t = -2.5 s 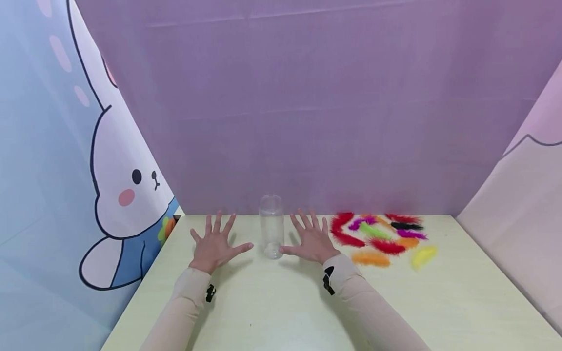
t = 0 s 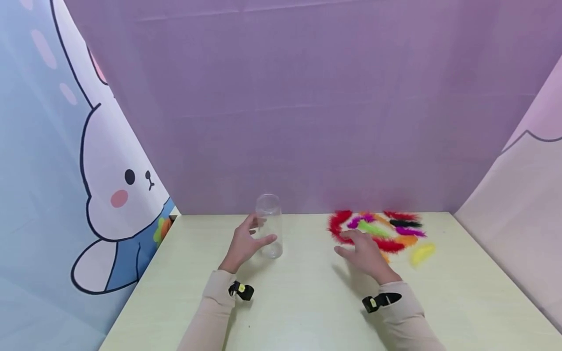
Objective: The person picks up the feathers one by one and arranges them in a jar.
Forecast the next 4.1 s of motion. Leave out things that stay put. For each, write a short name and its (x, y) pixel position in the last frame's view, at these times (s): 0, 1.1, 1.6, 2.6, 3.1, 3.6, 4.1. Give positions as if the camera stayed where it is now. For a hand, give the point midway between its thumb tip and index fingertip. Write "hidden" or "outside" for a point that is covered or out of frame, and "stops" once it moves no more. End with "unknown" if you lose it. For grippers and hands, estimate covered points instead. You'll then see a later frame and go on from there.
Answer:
orange feather: (385, 258) (385, 258) (368, 260) (363, 248) (355, 241) (348, 239) (342, 238)
right hand: (337, 241) (392, 261) (392, 269) (385, 251) (377, 243) (367, 237) (362, 235)

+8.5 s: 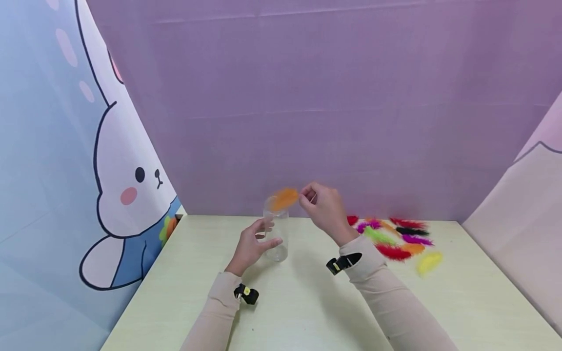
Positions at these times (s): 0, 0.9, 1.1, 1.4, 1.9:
orange feather: (284, 200) (280, 206) (280, 234) stops
right hand: (297, 197) (289, 202) (289, 203) (293, 207) (317, 228)

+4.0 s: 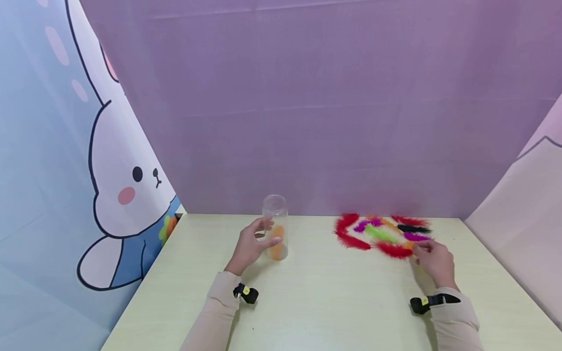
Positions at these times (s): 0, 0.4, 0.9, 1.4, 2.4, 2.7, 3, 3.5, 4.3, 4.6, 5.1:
red feather: (394, 251) (394, 251) (394, 251) (394, 250) (395, 247) (392, 240) (390, 236) (388, 233) (373, 229) (367, 227) (355, 218)
right hand: (414, 246) (417, 250) (415, 252) (414, 253) (415, 241) (413, 236) (411, 231) (407, 226) (396, 223) (391, 219) (381, 210)

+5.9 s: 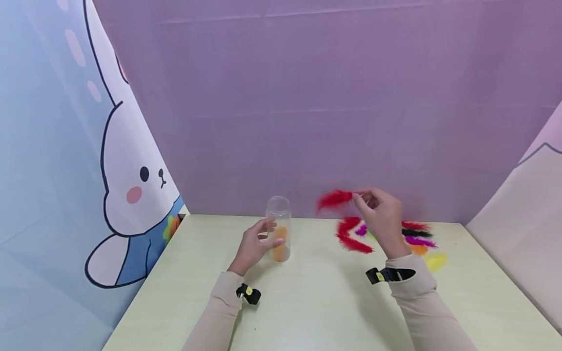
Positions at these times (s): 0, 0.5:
red feather: (335, 200) (319, 191)
right hand: (352, 195) (336, 187)

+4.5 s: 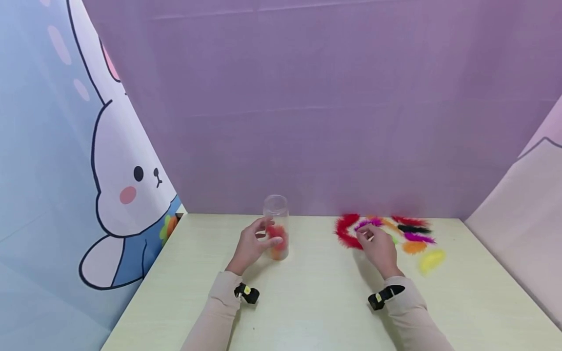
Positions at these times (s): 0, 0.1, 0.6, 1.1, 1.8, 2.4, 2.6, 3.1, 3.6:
red feather: (350, 242) (350, 242) (350, 242) (350, 242) (355, 237) (351, 226) (348, 225) (342, 222) (340, 219)
right hand: (356, 234) (360, 235) (373, 244) (372, 249) (373, 251) (369, 247) (365, 246) (364, 243) (368, 235)

